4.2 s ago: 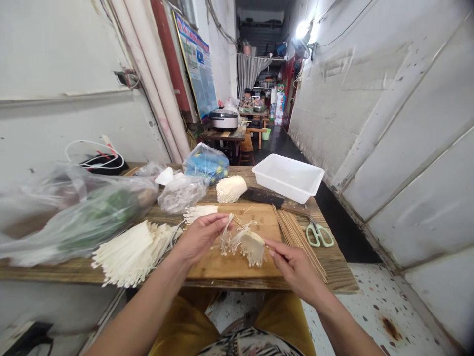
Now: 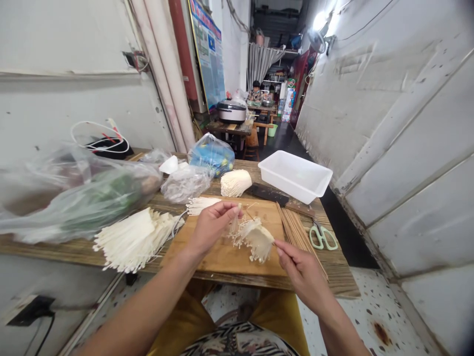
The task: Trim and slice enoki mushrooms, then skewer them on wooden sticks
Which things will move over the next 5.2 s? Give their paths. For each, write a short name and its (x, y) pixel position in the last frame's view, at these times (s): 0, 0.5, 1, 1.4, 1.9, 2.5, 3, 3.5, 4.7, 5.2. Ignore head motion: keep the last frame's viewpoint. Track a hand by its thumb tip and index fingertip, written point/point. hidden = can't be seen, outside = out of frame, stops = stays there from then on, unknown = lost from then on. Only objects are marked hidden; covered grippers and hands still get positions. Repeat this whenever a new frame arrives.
wooden skewer: (273, 242) (272, 243) (272, 244) (272, 245) (274, 244) (270, 234) (265, 233) (261, 241) (258, 244) (258, 246)
fan-shaped enoki mushroom slice: (259, 241) (258, 242) (259, 245) (259, 246) (260, 243) (257, 236) (251, 242) (249, 247) (244, 248) (244, 254)
left hand: (241, 208)/(240, 209) (242, 210)/(240, 211) (243, 211)/(242, 212) (243, 211)/(242, 213) (246, 213)/(246, 215) (250, 229)/(254, 208) (247, 233)/(248, 236) (239, 237)/(244, 228) (236, 236)/(236, 230) (235, 240)/(234, 233)
right hand: (279, 250)/(268, 242) (276, 251)/(265, 242) (278, 253)/(267, 244) (279, 252)/(267, 244) (279, 250)/(266, 242) (276, 241)/(264, 236) (269, 237)/(258, 236) (266, 245)/(254, 244) (263, 248)/(251, 247) (265, 252)/(252, 249)

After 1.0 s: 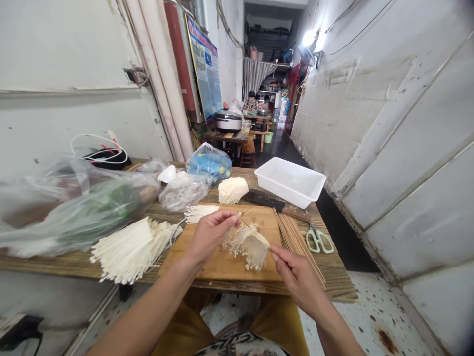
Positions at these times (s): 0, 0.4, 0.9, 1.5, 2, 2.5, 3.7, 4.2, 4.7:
wooden skewer: (268, 248) (268, 249) (270, 248) (266, 239) (261, 237) (257, 245) (254, 248) (254, 250) (259, 246)
fan-shaped enoki mushroom slice: (256, 249) (256, 250) (256, 247) (253, 240) (247, 247) (245, 251) (241, 253) (241, 258) (245, 256)
left hand: (239, 216)/(238, 218) (239, 216)/(239, 218) (242, 218)/(242, 220) (246, 233)/(250, 213) (244, 237)/(244, 241) (235, 241)/(241, 233) (232, 240)/(233, 235) (231, 244)/(231, 238) (222, 232)/(223, 231)
right hand: (273, 256)/(263, 248) (274, 255)/(263, 248) (275, 253)/(262, 246) (271, 244)/(260, 240) (264, 241)/(255, 240) (262, 248)/(251, 248) (259, 252)/(248, 251) (261, 255)/(249, 253) (267, 253)/(257, 252)

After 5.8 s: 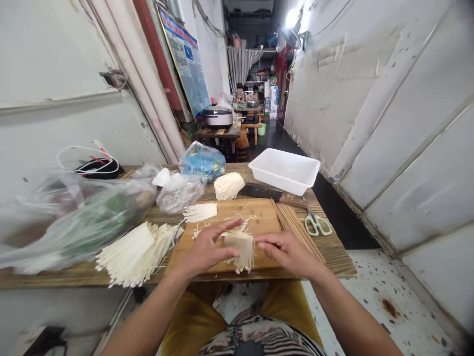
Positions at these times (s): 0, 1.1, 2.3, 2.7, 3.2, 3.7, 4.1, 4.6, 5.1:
wooden skewer: (254, 241) (257, 247) (252, 241) (281, 241) (285, 250) stops
fan-shaped enoki mushroom slice: (241, 249) (239, 259) (238, 256) (225, 251) (229, 254) (230, 255) stops
left hand: (241, 252)/(241, 220) (248, 259)/(248, 257) (247, 242)/(246, 238) (235, 239)/(236, 236) (238, 242)/(239, 237) (239, 243)/(239, 238) (240, 243)/(240, 238) (238, 243)/(240, 240) (243, 245)/(244, 242)
right hand: (259, 244)/(249, 247) (263, 250)/(254, 253) (253, 245)/(248, 247) (290, 249)/(283, 252) (296, 253)/(286, 256) stops

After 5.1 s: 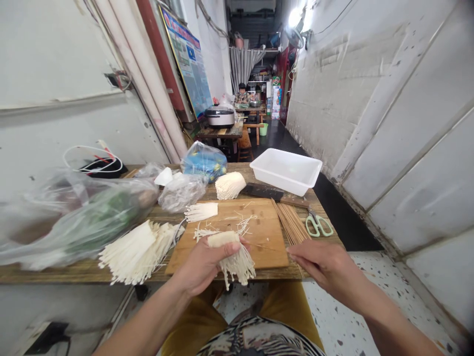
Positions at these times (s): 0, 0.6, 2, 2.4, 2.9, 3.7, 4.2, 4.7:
wooden skewer: (289, 250) (304, 244) (295, 240) (292, 240) (273, 238) (271, 227) (270, 235) (270, 241)
fan-shaped enoki mushroom slice: (233, 255) (237, 257) (240, 249) (240, 250) (243, 251) (255, 227) (257, 233) (256, 240)
thin bundle of enoki strands: (206, 232) (206, 232) (206, 232) (206, 232) (206, 232) (213, 233) (213, 232) (222, 234)
left hand: (243, 244)/(244, 242) (251, 246)/(251, 243) (239, 237)/(246, 235) (240, 239)/(247, 237) (244, 241)/(249, 242) (223, 237)/(229, 230) (226, 233)/(230, 235) (223, 225)/(227, 224)
right hand: (295, 256)/(286, 259) (293, 247)/(284, 250) (290, 243)/(282, 247) (285, 242)/(278, 245) (272, 241)/(266, 245) (269, 231)/(265, 222) (269, 238)/(264, 233) (270, 245)/(264, 244)

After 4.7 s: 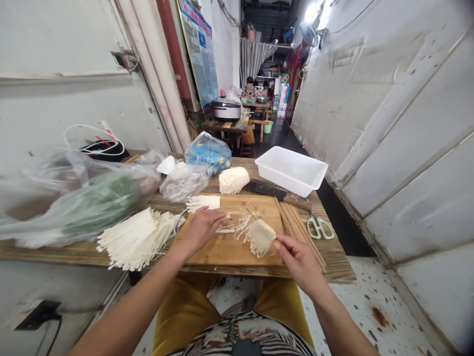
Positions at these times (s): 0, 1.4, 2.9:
left hand: (226, 219)/(229, 219) (228, 233)/(229, 237) (233, 216)/(229, 212)

